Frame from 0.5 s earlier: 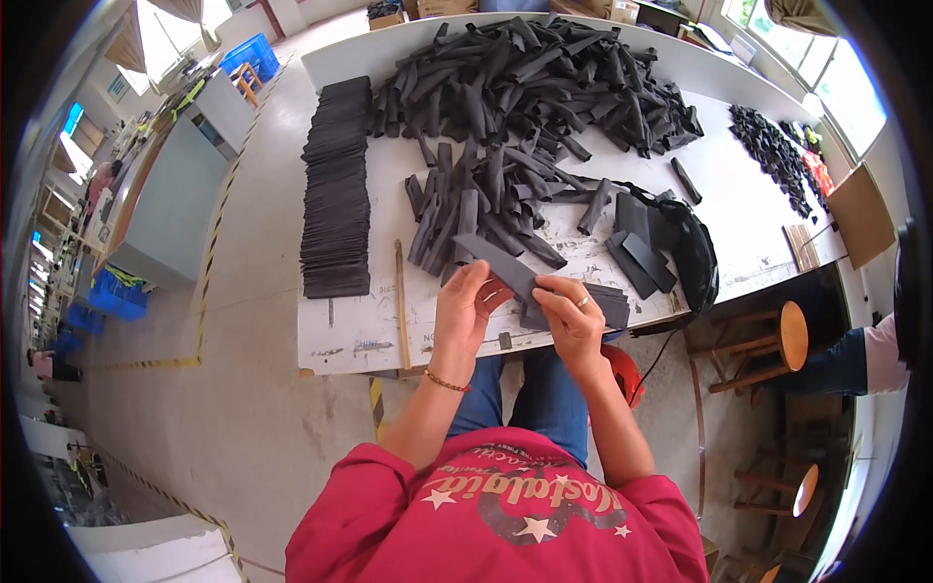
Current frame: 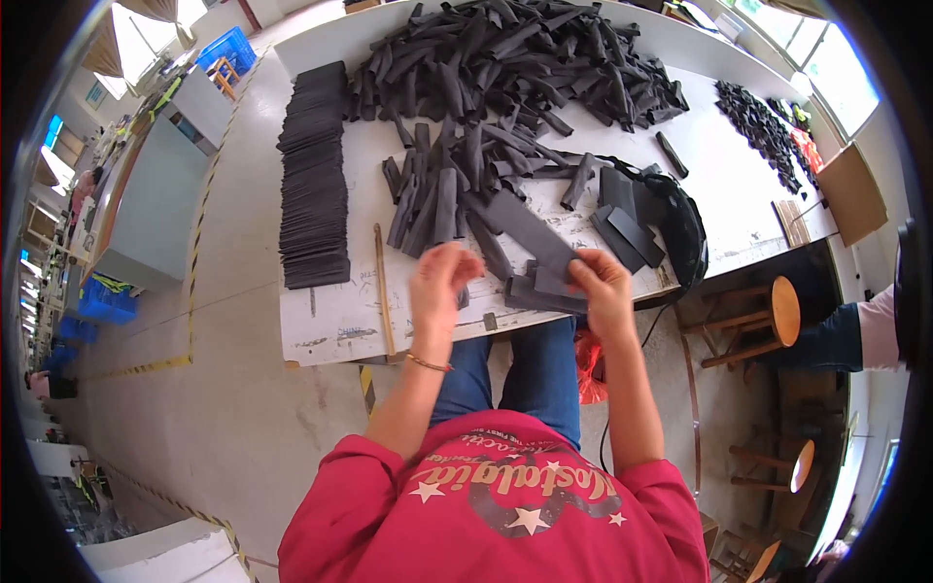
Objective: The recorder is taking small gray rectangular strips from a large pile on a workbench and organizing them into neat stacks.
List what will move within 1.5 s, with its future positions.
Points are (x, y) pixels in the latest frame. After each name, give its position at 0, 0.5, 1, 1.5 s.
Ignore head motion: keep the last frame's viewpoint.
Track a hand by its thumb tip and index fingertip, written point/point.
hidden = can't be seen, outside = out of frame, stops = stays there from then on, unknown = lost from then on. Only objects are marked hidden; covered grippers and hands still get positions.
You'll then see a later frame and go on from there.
flat gray fabric strip: (536, 236) (571, 286) stops
curled gray fabric sleeve: (461, 289) (451, 280) (459, 273) (445, 273)
dark flat rectangular insert: (636, 236) (636, 236) (629, 230) (606, 236)
left hand: (455, 251)/(460, 249) (446, 271)/(433, 277) (454, 283)/(448, 276) (440, 272)/(417, 250)
right hand: (573, 267)/(571, 257) (626, 269)/(632, 259) (634, 249)/(635, 243) (608, 241)/(617, 212)

